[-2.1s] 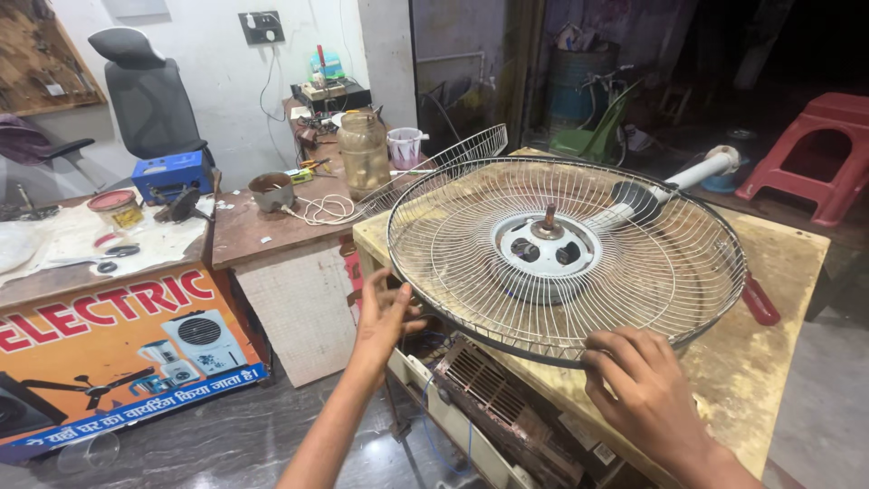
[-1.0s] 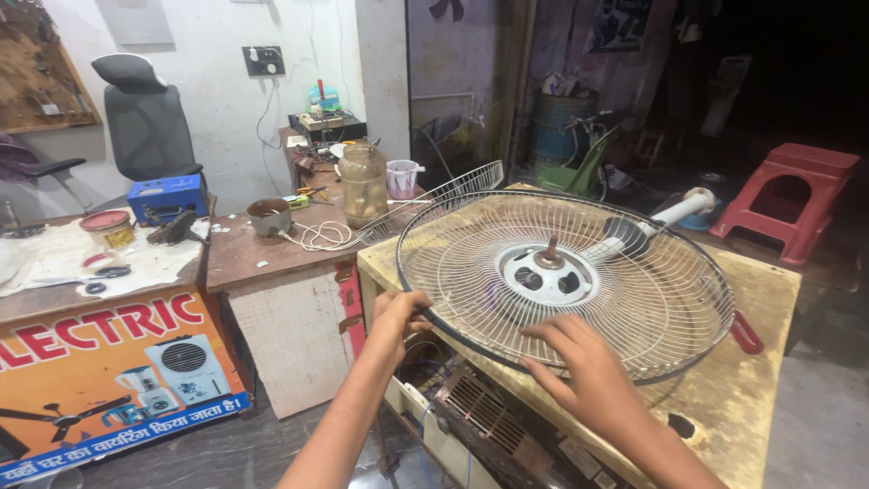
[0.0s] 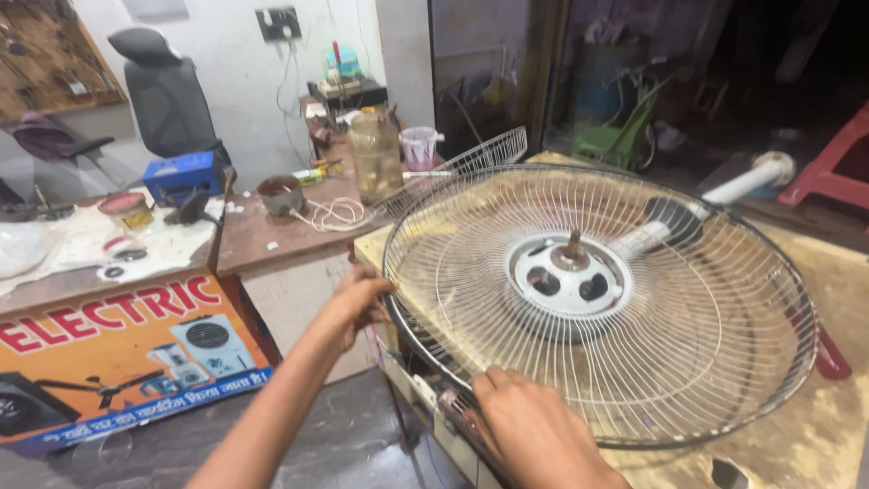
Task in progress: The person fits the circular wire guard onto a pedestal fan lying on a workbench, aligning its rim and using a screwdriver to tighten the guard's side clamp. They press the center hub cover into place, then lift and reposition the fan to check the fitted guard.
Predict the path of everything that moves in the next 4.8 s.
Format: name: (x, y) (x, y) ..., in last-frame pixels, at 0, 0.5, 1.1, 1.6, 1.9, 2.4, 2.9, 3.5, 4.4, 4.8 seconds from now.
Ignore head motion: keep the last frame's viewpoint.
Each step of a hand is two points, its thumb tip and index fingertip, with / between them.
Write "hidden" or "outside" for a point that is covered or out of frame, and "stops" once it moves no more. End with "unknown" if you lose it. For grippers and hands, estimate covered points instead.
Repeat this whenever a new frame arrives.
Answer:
pedestal fan with white wire guard: (570, 278) (636, 259) (598, 247) (594, 251) (592, 241) (576, 237) (576, 232) (559, 232) (574, 218) (578, 220)
black guard rim ring: (577, 168) (646, 171) (611, 167) (607, 168) (600, 166) (590, 165) (590, 165) (582, 151) (582, 142) (513, 155)
left hand: (394, 286)/(384, 279) (483, 236)/(479, 244) (466, 223)/(456, 228) (468, 213)/(465, 214) (459, 209)/(454, 210) (452, 207)/(450, 207) (461, 208)/(455, 210) (454, 195)/(448, 197) (471, 185)/(466, 186) (474, 188)/(470, 190)
right hand: (471, 420)/(486, 397) (574, 360)/(586, 351) (536, 342)/(550, 343) (530, 293)/(566, 308) (498, 250)/(503, 236) (491, 274)/(488, 253) (498, 274)/(492, 258) (525, 160)/(514, 156) (524, 155)/(521, 153) (529, 160)/(524, 159)

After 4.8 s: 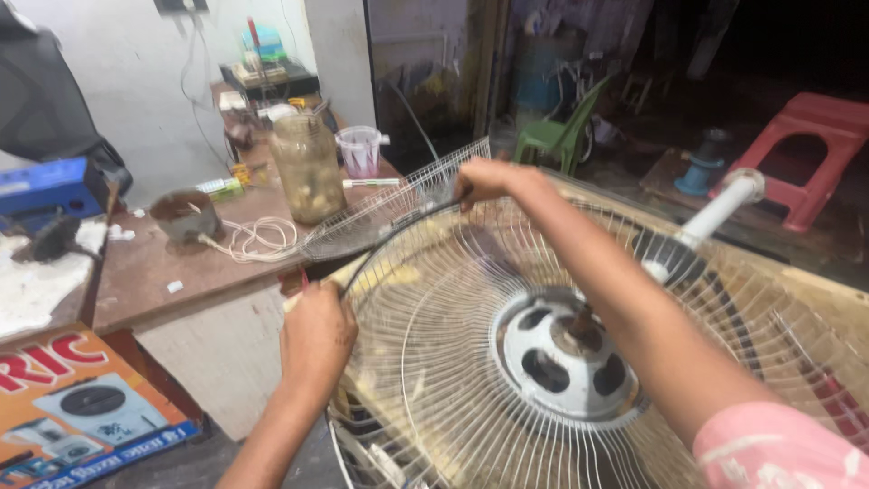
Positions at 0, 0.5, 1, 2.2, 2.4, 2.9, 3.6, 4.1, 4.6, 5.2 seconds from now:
pedestal fan with white wire guard: (568, 356) (552, 349) (551, 341) (574, 361) (582, 364) (595, 361) (615, 363) (620, 366) (635, 380) (653, 394)
black guard rim ring: (434, 211) (550, 196) (421, 205) (540, 200) (561, 200) (579, 199) (606, 201) (625, 205) (654, 214) (679, 228)
left hand: (344, 299)/(338, 300) (353, 278)/(341, 283) (349, 257)/(351, 243) (364, 281)/(366, 282) (372, 282)/(372, 282) (402, 286)/(398, 285) (422, 285)/(421, 278) (425, 288)/(423, 280) (432, 301)/(426, 290) (434, 317)/(430, 306)
right hand: (465, 213)/(456, 208) (453, 205)/(445, 201) (456, 204)/(445, 200) (566, 211)/(559, 199) (585, 215)/(588, 211) (607, 210)/(606, 217) (626, 202)/(624, 215) (669, 223)/(669, 222) (759, 245)/(749, 257) (826, 287)/(802, 264)

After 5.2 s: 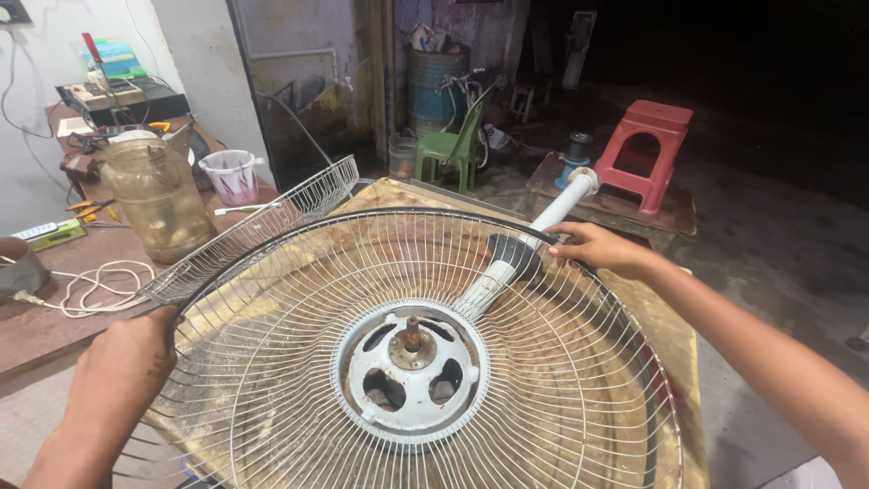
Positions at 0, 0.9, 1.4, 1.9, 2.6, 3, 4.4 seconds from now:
pedestal fan with white wire guard: (411, 369) (406, 384) (406, 420) (381, 464) (294, 486) (295, 473) outside
black guard rim ring: (421, 211) (416, 220) (434, 260) (422, 293) (324, 301) (317, 290) (174, 422)
left hand: (169, 331)/(174, 319) (150, 348)/(162, 334) (140, 379)/(152, 367) (97, 412)/(104, 413) outside outside outside
right hand: (550, 249)/(540, 233) (572, 285)/(558, 245) (631, 361)/(633, 377) (662, 439)/(661, 439) (609, 457)/(610, 447) (593, 445)/(605, 436) outside

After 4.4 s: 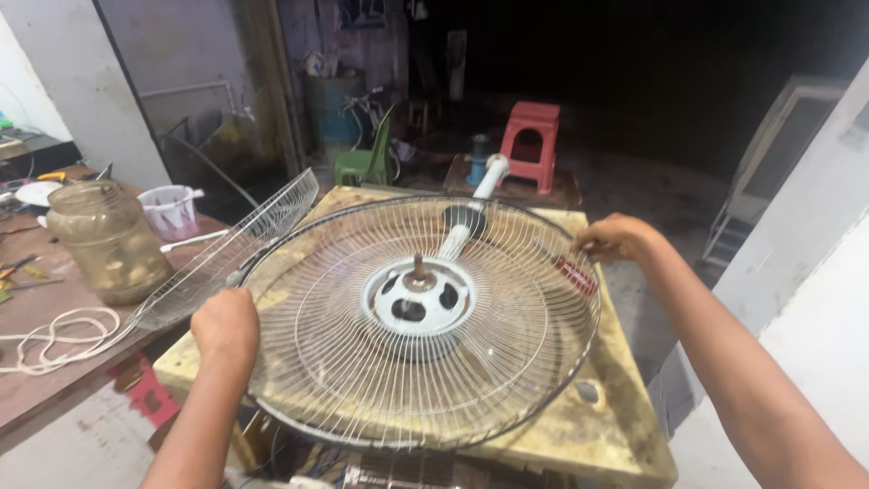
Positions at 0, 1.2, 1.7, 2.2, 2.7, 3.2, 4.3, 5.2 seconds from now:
pedestal fan with white wire guard: (418, 299) (413, 297) (412, 307) (390, 328) (416, 340) (434, 365) (425, 426) (333, 441)
black guard rim ring: (421, 197) (416, 200) (415, 212) (391, 233) (413, 242) (432, 258) (415, 308) (329, 313)
left hand: (238, 300)/(242, 306) (232, 303)/(237, 307) (241, 325)/(204, 292) (275, 391)/(259, 374) outside/(374, 472) outside/(382, 481) outside outside
right hand: (568, 245)/(571, 244) (580, 290)/(583, 275) (583, 336)/(598, 315) (576, 380)/(602, 356) (602, 379)/(612, 355) (624, 400)/(659, 359) outside outside

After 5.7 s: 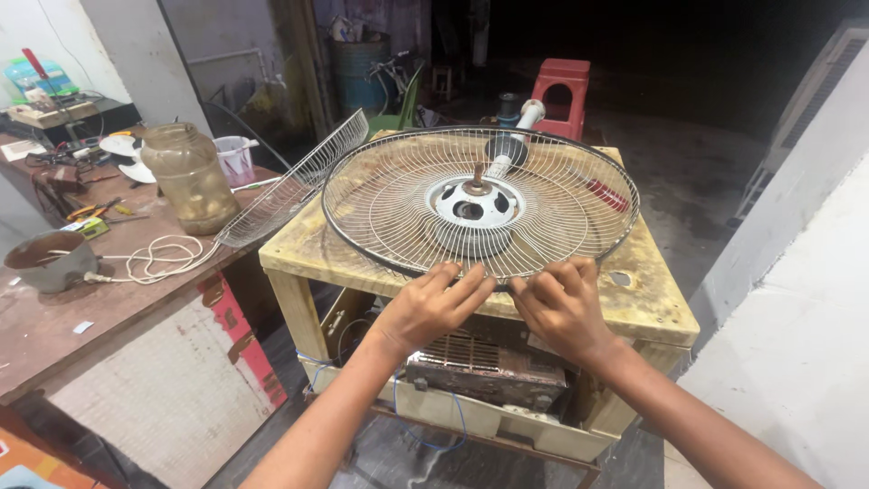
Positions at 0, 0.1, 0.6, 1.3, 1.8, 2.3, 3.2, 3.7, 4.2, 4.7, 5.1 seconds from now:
pedestal fan with white wire guard: (475, 202) (472, 214) (458, 219) (504, 236) (522, 210) (520, 202) (525, 190) (523, 194) (520, 192) (559, 175) (578, 156)
black guard rim ring: (478, 129) (476, 140) (463, 147) (508, 154) (524, 124) (533, 105) (534, 96) (534, 100) (529, 99) (567, 90) (585, 80)
left hand: (467, 299)/(485, 277) (462, 311)/(485, 288) (458, 315)/(475, 289) (509, 341)/(522, 318) (519, 303)/(525, 295) (503, 309)/(522, 294) (523, 297)/(545, 272) (506, 295)/(522, 286) (498, 291)/(521, 269) (474, 264)/(489, 245) (501, 245)/(502, 226)
right hand: (513, 296)/(514, 283) (508, 305)/(512, 292) (502, 329)/(492, 313) (539, 344)/(543, 337) (557, 314)/(562, 303) (585, 321)/(569, 295) (568, 287)/(576, 270) (567, 288)/(572, 272) (573, 291)/(567, 271) (672, 240)/(690, 214) (682, 215)/(682, 191)

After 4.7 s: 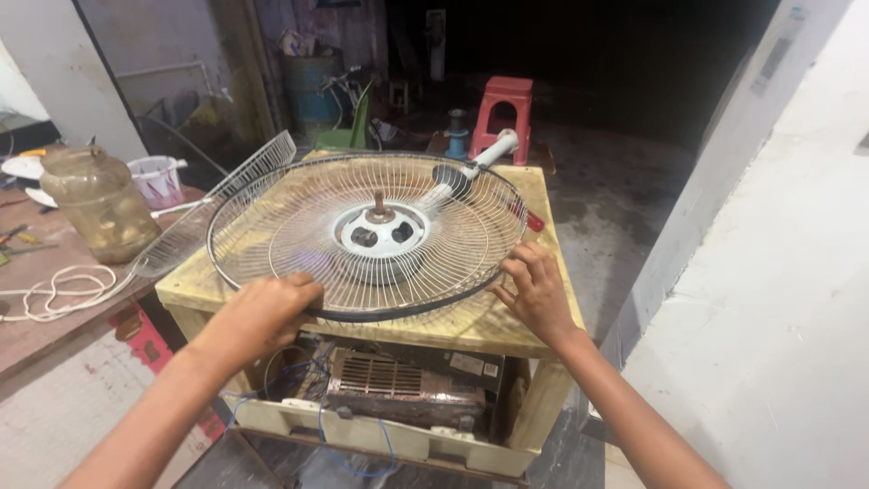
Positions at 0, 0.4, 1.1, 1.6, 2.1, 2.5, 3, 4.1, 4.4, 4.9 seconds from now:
pedestal fan with white wire guard: (380, 231) (410, 209) (495, 203) (516, 196) (499, 208) (501, 202) (504, 198) (463, 171) (461, 172) (473, 168)
black guard rim ring: (380, 155) (410, 140) (490, 143) (510, 135) (495, 143) (495, 133) (498, 128) (451, 101) (451, 101) (463, 98)
red-handled screwdriver: (525, 213) (525, 213) (525, 213) (525, 213) (525, 213) (525, 213) (525, 213) (533, 193) (532, 199) (536, 181)
left hand: (296, 319)/(311, 300) (336, 296)/(337, 278) (500, 292)/(516, 245) (560, 248)/(549, 249) (573, 246)/(560, 241) (571, 239)/(564, 233) (573, 235)/(567, 236) (527, 240)/(519, 238) (526, 239)/(519, 237) (531, 232)/(527, 232)
right hand: (494, 285)/(503, 262) (511, 258)/(505, 238) (562, 245)/(554, 232) (564, 252)/(553, 254) (568, 248)/(563, 254) (580, 261)/(562, 249) (619, 250)/(591, 241) (566, 179)/(568, 169) (573, 182)/(573, 166) (585, 145)/(565, 153)

